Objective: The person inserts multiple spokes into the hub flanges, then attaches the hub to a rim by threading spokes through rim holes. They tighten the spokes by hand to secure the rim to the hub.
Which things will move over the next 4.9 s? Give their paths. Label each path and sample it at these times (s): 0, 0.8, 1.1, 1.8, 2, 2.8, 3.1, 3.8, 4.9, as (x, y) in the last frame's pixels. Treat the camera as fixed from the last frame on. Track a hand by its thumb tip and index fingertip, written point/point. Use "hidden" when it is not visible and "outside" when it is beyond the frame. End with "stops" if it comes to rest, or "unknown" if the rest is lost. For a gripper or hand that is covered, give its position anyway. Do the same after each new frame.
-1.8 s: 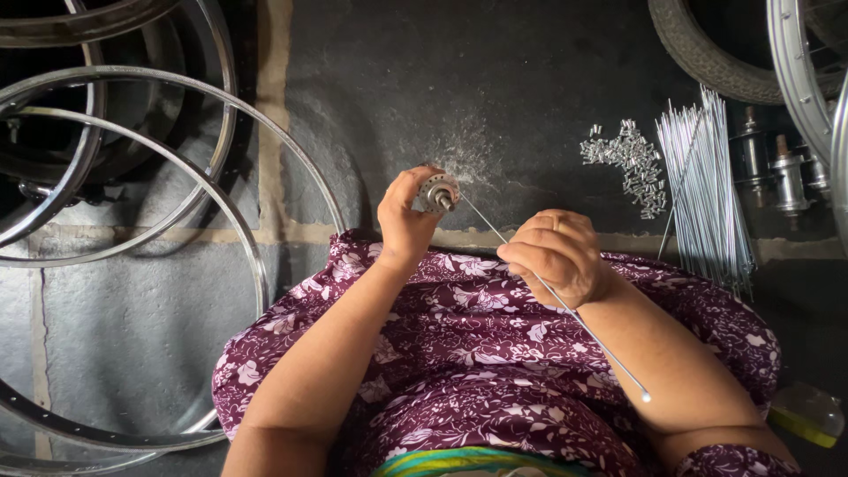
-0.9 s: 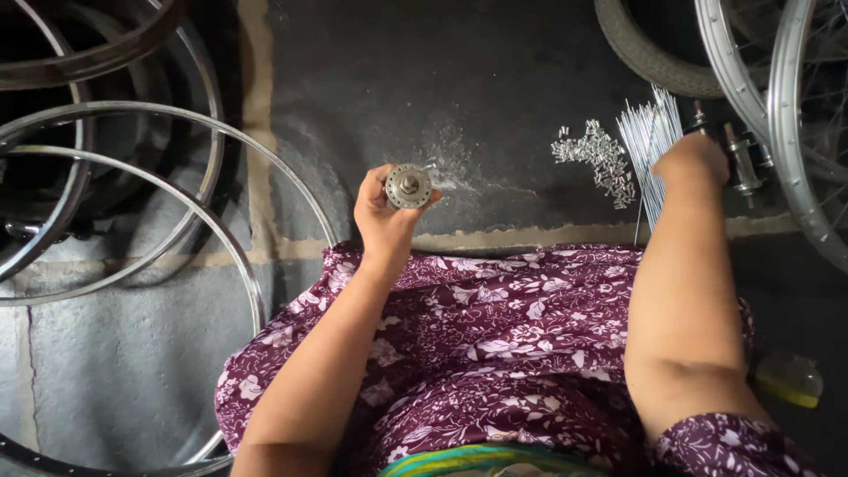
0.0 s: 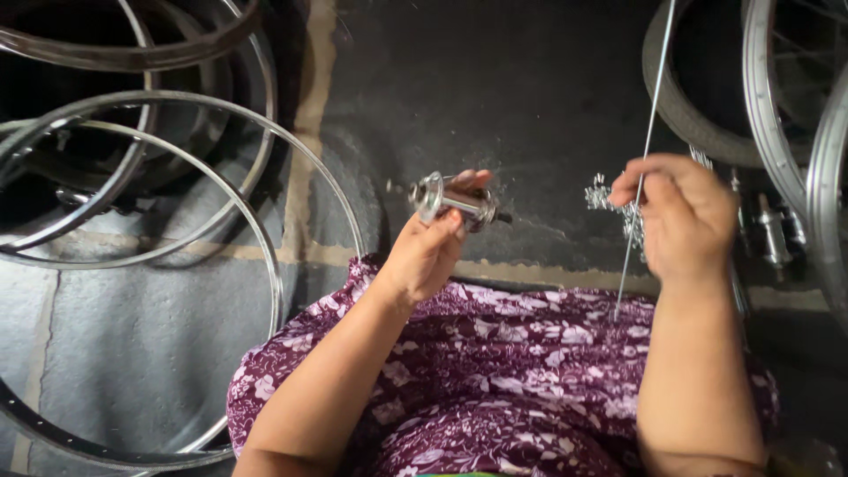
metal bicycle wheel hub: (453, 201) (431, 217) (432, 217) (449, 223) (447, 222) (435, 207) (435, 207) (440, 211) (437, 218)
thin metal spoke: hidden (347, 207) (345, 207) (333, 254) (328, 247) (312, 235) (313, 233) (335, 222) (410, 175)
thin metal spoke: (645, 156) (582, 318) (560, 319) (493, 248) (464, 212) hidden hidden hidden hidden
thin metal spoke: hidden hidden hidden hidden hidden hidden hidden (606, 211) (545, 324)
left hand: (450, 221)/(464, 184) (460, 220)/(442, 191) (455, 214)/(440, 194) (460, 229)/(456, 199) (452, 223)/(453, 195) (457, 208)/(440, 185) (457, 208)/(441, 185) (464, 214)/(449, 192) (459, 221)/(445, 204)
right hand: (648, 171)/(637, 169) (560, 309)/(566, 303) (534, 324)/(542, 302) (502, 222)/(502, 186) (619, 171)/(617, 137) (662, 265)/(683, 262) (676, 248)/(698, 242) (595, 211)/(603, 198) (530, 350)/(542, 321)

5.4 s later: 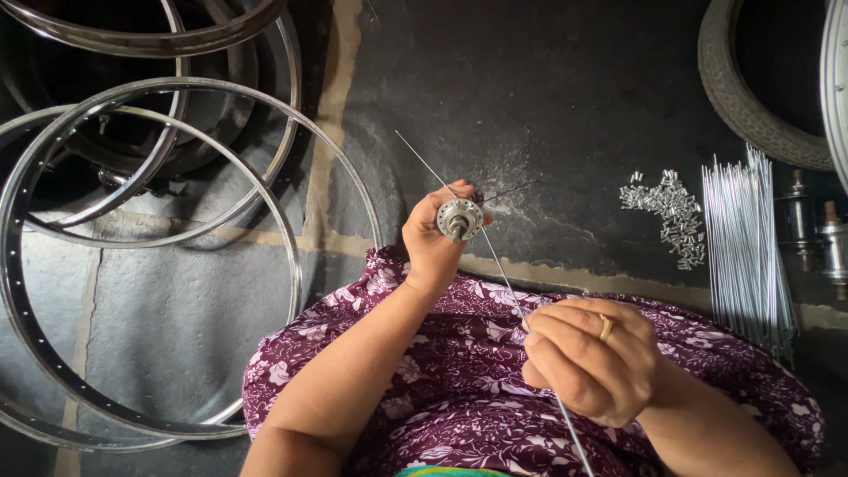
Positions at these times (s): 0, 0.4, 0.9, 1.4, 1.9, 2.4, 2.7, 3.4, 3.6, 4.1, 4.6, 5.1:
metal bicycle wheel hub: (460, 219) (462, 225) (464, 225) (463, 224) (464, 225) (487, 244) (473, 232) (504, 278) (502, 279) (497, 256) (509, 270) (471, 226)
thin metal spoke: (427, 164) (424, 160) (425, 157) (422, 156) (422, 156) (440, 157) (434, 160) (533, 179) (539, 180) (488, 162) (473, 177) (398, 142)
thin metal spoke: hidden hidden hidden hidden hidden hidden hidden (551, 185) (550, 181) (475, 161) (444, 237) (365, 217)
thin metal spoke: (539, 354) (525, 354) (521, 348) (521, 349) (521, 349) (495, 343) hidden hidden hidden hidden (441, 238) (378, 245)
left hand: (485, 219)/(467, 201) (487, 221)/(465, 210) (494, 225)/(469, 210) (485, 218)/(467, 208) (485, 218)/(467, 210) (505, 239)/(493, 222) (496, 227)/(479, 218) (523, 269)/(515, 254) (532, 283)/(516, 255) (535, 289)/(500, 207) (540, 313)/(508, 208) (503, 236)/(456, 167)
right hand: (521, 361)/(532, 341) (517, 360)/(528, 353) (507, 374)/(520, 354) (511, 367)/(523, 358) (510, 360)/(521, 350) (487, 294)/(505, 284) (536, 249)/(552, 220) (518, 263)/(503, 187) (522, 266)/(503, 192) (524, 239)/(507, 199) (521, 235)/(509, 194) (685, 205)/(689, 178)

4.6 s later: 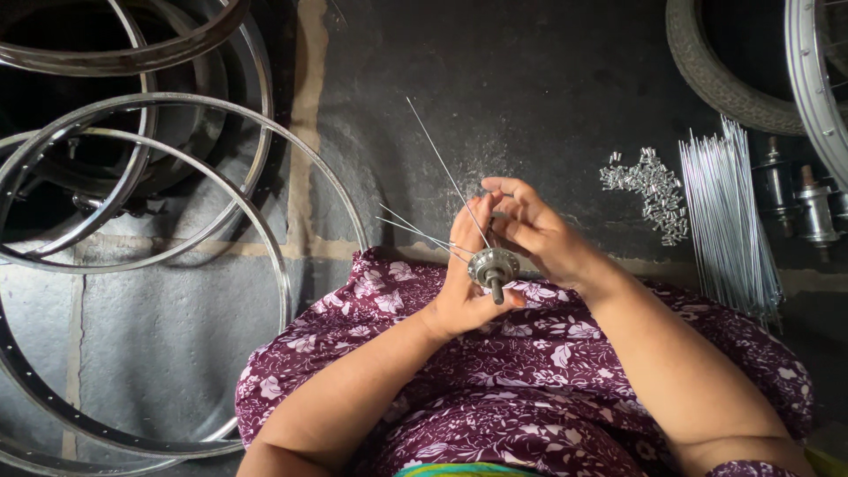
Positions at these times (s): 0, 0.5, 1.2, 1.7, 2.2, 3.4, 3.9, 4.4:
metal bicycle wheel hub: (493, 262) (450, 222) (447, 218) (449, 222) (454, 224) (460, 231) (468, 229) (462, 223)
thin metal spoke: (448, 172) (368, 143) (380, 146) (382, 144) (386, 140) (400, 140) (413, 154) (411, 154)
thin metal spoke: (424, 235) (342, 221) (350, 217) (346, 212) (350, 207) (354, 208) (372, 216) (369, 212)
thin metal spoke: (421, 236) (358, 248) (365, 266) (363, 263) (366, 257) (379, 263) (390, 268) (403, 251)
thin metal spoke: hidden hidden hidden hidden (782, 175) (539, 372) (523, 314) (485, 250)
left hand: (525, 303)/(485, 201) (482, 229)/(429, 163) (478, 226)/(433, 162) (481, 226)/(437, 166) (482, 230)/(439, 165) (490, 245)/(454, 169) (498, 245)/(459, 170) (482, 243)/(446, 168)
right hand: (503, 225)/(488, 186) (664, 182)/(665, 154) (719, 251)/(747, 255) (726, 240)/(753, 224) (782, 198)/(786, 182) (504, 320)/(508, 314) (554, 234)/(572, 188) (724, 217)/(741, 202)

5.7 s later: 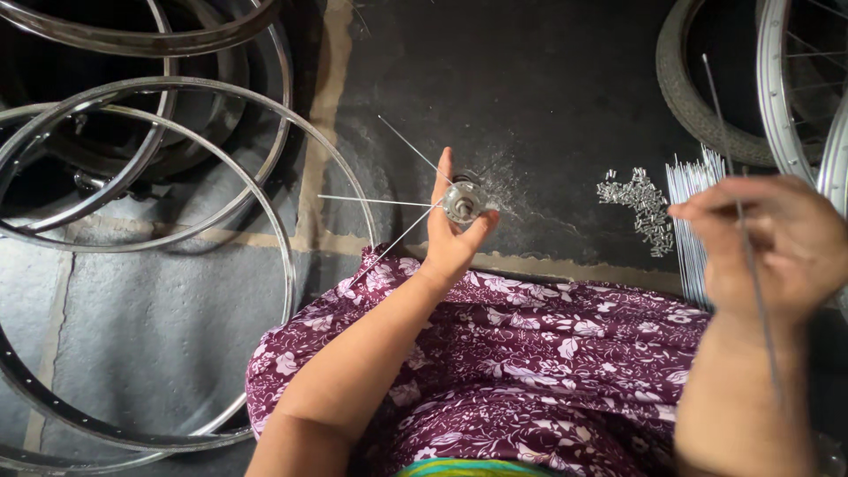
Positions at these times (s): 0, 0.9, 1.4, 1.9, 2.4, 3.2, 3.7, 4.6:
metal bicycle wheel hub: (462, 200) (452, 204) (474, 216) (464, 206) (465, 204) (446, 196) (444, 201) (452, 205)
thin metal spoke: (416, 150) (402, 144) (421, 147) (410, 144) (408, 144) (403, 150) (389, 144) (394, 141)
thin metal spoke: (395, 244) (401, 240) (424, 242) (405, 244) (399, 245) (386, 246) (393, 242) (401, 247)
thin metal spoke: (743, 232) (543, 315) (491, 196) hidden hidden hidden hidden hidden
thin metal spoke: hidden hidden hidden hidden hidden (577, 307) (546, 326) (549, 331)
left hand: (490, 219)/(445, 152) (485, 215)/(433, 152) (500, 233)/(452, 162) (498, 224)/(444, 151) (494, 221)/(446, 149) (477, 205)/(425, 147) (473, 215)/(419, 150) (482, 221)/(427, 155)
right hand: (718, 202)/(716, 189) (527, 333)/(540, 311) (533, 231)/(545, 192) (701, 249)/(710, 249) (695, 244)/(722, 239) (560, 301)/(556, 286) (534, 359)/(535, 325) (525, 346)/(529, 317)

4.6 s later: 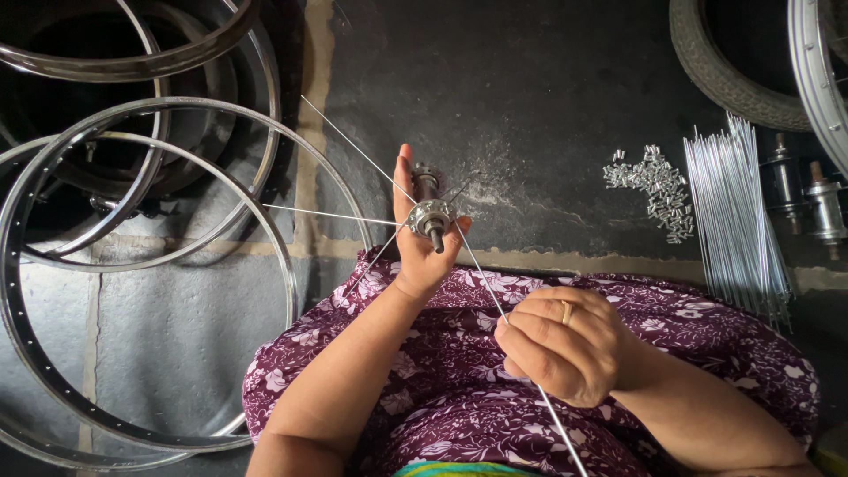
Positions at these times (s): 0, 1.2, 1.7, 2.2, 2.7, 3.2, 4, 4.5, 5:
metal bicycle wheel hub: (428, 211) (424, 208) (427, 205) (425, 195) (429, 205) (444, 213) (450, 215) (451, 215) (435, 199)
thin metal spoke: (359, 150) (342, 150) (344, 148) (356, 153) (360, 158) (369, 158) (373, 158) (379, 160) (369, 160)
thin metal spoke: (335, 215) (323, 222) (324, 218) (338, 218) (347, 222) (354, 223) stops
thin metal spoke: (376, 258) (378, 243) (372, 252) (376, 241) (373, 255) (386, 255) (399, 251) (401, 249) (386, 243)
thin metal spoke: hidden hidden (782, 152) (607, 284) (577, 357) (571, 365) (583, 364) (504, 235) hidden
left hand: (459, 227)/(399, 159) (464, 215)/(388, 147) (467, 213)/(390, 143) (451, 219)/(390, 141) (461, 224)/(394, 151) (470, 237)/(408, 156) (474, 239)/(416, 158) (475, 241)/(418, 157) (464, 231)/(404, 150)
right hand: (496, 366)/(502, 333) (706, 219)/(759, 208) (775, 185)/(798, 170) (607, 255)/(601, 235) (502, 298)/(513, 288) (494, 298)/(502, 284) (497, 290)/(505, 274) (647, 215)/(646, 177) (732, 222)/(789, 217)

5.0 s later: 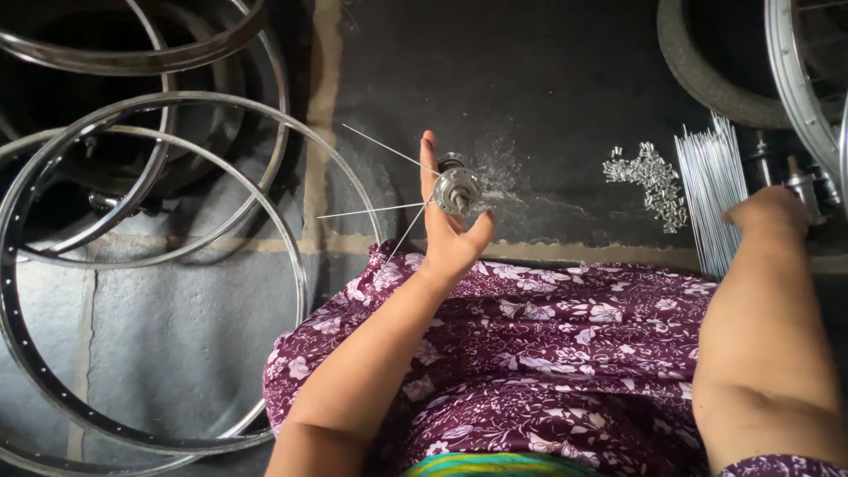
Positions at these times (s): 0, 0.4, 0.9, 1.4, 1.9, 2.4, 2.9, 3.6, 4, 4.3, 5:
thin metal spoke: (392, 150) (386, 148) (378, 146) (382, 146) (381, 144) (392, 143) (388, 146) (392, 141) (379, 143) (368, 142) (371, 135)
thin metal spoke: (376, 209) (374, 211) (372, 209) (370, 211) (369, 210) (379, 212) (375, 215) (378, 211) (351, 224) stops
thin metal spoke: (408, 231) (395, 227) (393, 225) (382, 237) (384, 234) (394, 236) (392, 236) (393, 234) (374, 248) (373, 247) (379, 256)
thin metal spoke: hidden hidden (679, 137) (606, 350) (602, 341) (561, 251) hidden hidden hidden hidden hidden
thin metal spoke: hidden hidden hidden hidden hidden hidden hidden (735, 144) (626, 157) (555, 315) (582, 342)
left hand: (485, 217)/(425, 141) (480, 212)/(416, 132) (474, 203)/(407, 131) (487, 200)/(419, 130) (500, 189)/(423, 131) (507, 199)/(436, 137) (502, 196)/(431, 135) (501, 194)/(437, 132) (499, 186)/(439, 135) (493, 188)/(423, 131) (498, 188)/(436, 134)
right hand: (718, 215)/(768, 209) (729, 214)/(750, 208) (695, 181)/(679, 176) (598, 361)/(606, 332) (576, 337)/(584, 307) (528, 247)/(548, 170) (719, 208)/(752, 204) (757, 189)/(770, 182) (667, 288)/(645, 269) (555, 402)/(557, 364) (575, 363)/(569, 320)

